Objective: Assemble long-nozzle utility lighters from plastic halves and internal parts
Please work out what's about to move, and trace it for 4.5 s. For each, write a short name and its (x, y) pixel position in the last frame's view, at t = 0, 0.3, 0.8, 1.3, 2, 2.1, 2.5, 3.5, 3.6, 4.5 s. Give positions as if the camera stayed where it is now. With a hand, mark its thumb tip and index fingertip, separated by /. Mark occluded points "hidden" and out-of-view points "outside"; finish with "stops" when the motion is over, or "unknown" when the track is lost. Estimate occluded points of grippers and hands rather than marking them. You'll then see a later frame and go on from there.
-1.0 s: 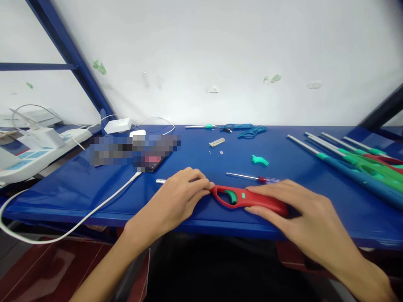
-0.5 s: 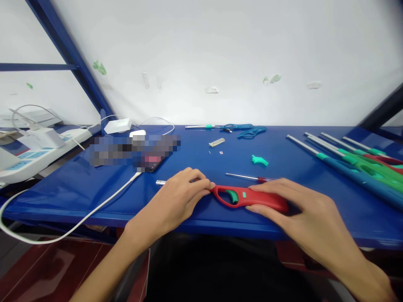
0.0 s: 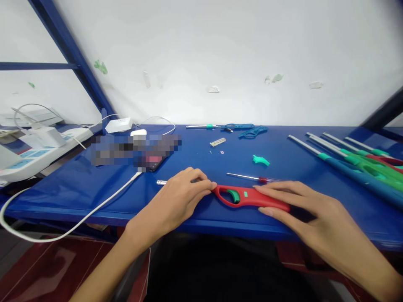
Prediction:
red long-nozzle lighter: (236, 196) (236, 197) (237, 197) (237, 196) (235, 195) (234, 195) (233, 194) (231, 204) (230, 204) (225, 202)
left hand: (207, 191)/(218, 189) (207, 191)/(218, 190) (208, 192)/(219, 190) (209, 191)/(219, 190) (211, 192)/(216, 193) (210, 191)/(216, 193) (208, 191)/(220, 186) (212, 201)/(216, 193) (212, 200)/(216, 194) (201, 193)/(217, 189)
right hand: (265, 205)/(256, 189) (265, 207)/(258, 191) (270, 206)/(267, 190) (273, 209)/(266, 191) (273, 210)/(260, 190) (266, 207)/(257, 188) (250, 201)/(242, 188) (248, 206)/(240, 196) (248, 206)/(240, 197) (255, 211)/(243, 192)

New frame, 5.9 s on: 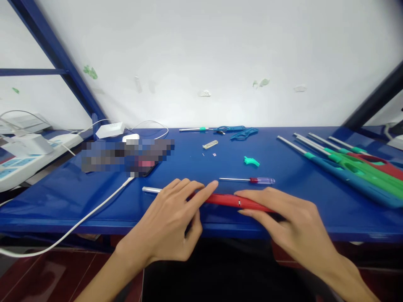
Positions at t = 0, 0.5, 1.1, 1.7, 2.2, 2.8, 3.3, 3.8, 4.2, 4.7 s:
red long-nozzle lighter: (224, 200) (218, 195) (223, 197) (223, 201) (224, 202) (231, 208) (231, 210) (227, 211) (225, 204) (219, 209)
left hand: (196, 211)/(218, 185) (189, 193)/(195, 185) (196, 200)/(206, 185) (199, 203)/(207, 194) (196, 196)/(209, 191) (210, 208)/(214, 195) (207, 204)/(212, 198) (206, 206)/(213, 201) (200, 201)/(214, 187) (210, 203)/(220, 202)
right hand: (246, 208)/(237, 196) (253, 206)/(244, 196) (251, 206)/(245, 196) (252, 209)/(244, 200) (247, 210)/(240, 201) (256, 200)/(256, 216) (258, 197)/(283, 227) (249, 207)/(271, 230) (249, 198)/(242, 207) (243, 217)/(229, 205)

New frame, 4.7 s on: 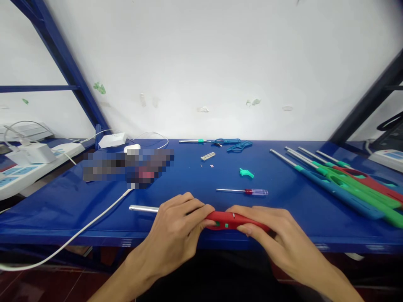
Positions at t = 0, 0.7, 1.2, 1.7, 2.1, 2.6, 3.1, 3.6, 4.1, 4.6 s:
red long-nozzle lighter: (216, 219) (213, 210) (212, 206) (205, 201) (204, 202) (204, 201) (205, 204) (207, 204) stops
tiny screw: hidden hidden (210, 165) (210, 165) (210, 165) (210, 164) (210, 164) (221, 158) (246, 199) (242, 198)
left hand: (208, 214)/(217, 212) (204, 211)/(214, 201) (206, 210)/(214, 202) (201, 207)/(212, 202) (202, 208)/(212, 203) (203, 208)/(212, 204) (207, 214)/(214, 204) (201, 209)/(215, 203) stops
right hand: (239, 228)/(226, 216) (243, 217)/(234, 203) (239, 215)/(228, 200) (238, 174)/(231, 171) (207, 167)/(208, 164) (209, 166)/(210, 163) (208, 167)/(206, 163) (221, 157)/(226, 163) (248, 193)/(248, 200) (247, 195)/(247, 200)

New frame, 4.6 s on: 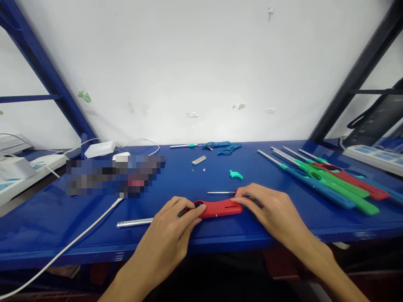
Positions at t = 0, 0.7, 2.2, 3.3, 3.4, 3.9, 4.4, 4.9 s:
purple-handled screwdriver: (231, 193) (231, 193) (259, 176) (243, 181) stops
right hand: (237, 196)/(237, 201) (244, 206)/(238, 206) (269, 154)/(262, 159) (247, 174)/(231, 163) (249, 174)/(230, 169) (237, 177)/(242, 169) (244, 171)/(229, 161) (241, 176)/(229, 166)

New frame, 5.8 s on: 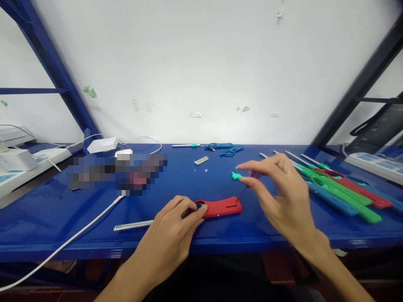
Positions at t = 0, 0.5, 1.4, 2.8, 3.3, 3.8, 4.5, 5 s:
red long-nozzle lighter: (199, 210) (199, 210) (199, 210) (281, 176) (269, 185) stops
purple-handled screwdriver: (250, 180) (248, 182) (266, 176) (256, 172) stops
blue lighter shell half with trigger guard: (232, 152) (232, 152) (232, 152) (232, 152) (232, 152) (226, 151) (174, 196) (191, 196)
left hand: (197, 218)/(211, 209) (197, 218)/(212, 211) (196, 218)/(210, 209) (188, 209)/(199, 202) (189, 211)/(199, 206) (190, 212)/(200, 209) (182, 199)/(190, 190) (182, 199)/(189, 187)
right hand: (247, 175)/(240, 166) (253, 176)/(235, 163) (279, 173)/(275, 160) (285, 188)/(285, 181) (235, 160)/(229, 151) (229, 154)/(227, 148) (219, 182)/(198, 182) (214, 195)/(207, 185)

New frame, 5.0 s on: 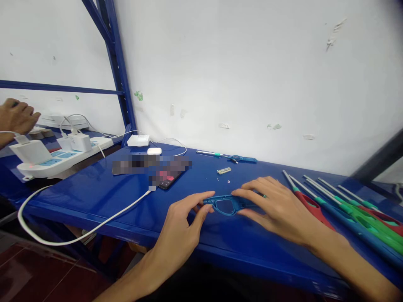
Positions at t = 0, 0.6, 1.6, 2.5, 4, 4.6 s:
blue lighter shell half with trigger guard: (233, 202) (243, 221) (245, 222) (245, 222) (233, 219) (233, 219)
metal nozzle tube with green collar: (212, 154) (212, 154) (248, 89) (223, 224) (186, 210) (186, 210)
left hand: (209, 203)/(217, 193) (206, 210)/(216, 203) (209, 211)/(216, 191) (229, 234)/(228, 226) (200, 211)/(214, 209) (186, 215)/(211, 215)
right hand: (240, 207)/(233, 195) (232, 161)/(230, 154) (244, 109)/(239, 110) (225, 200)/(225, 209) (217, 209)/(216, 213) (219, 209)/(216, 215)

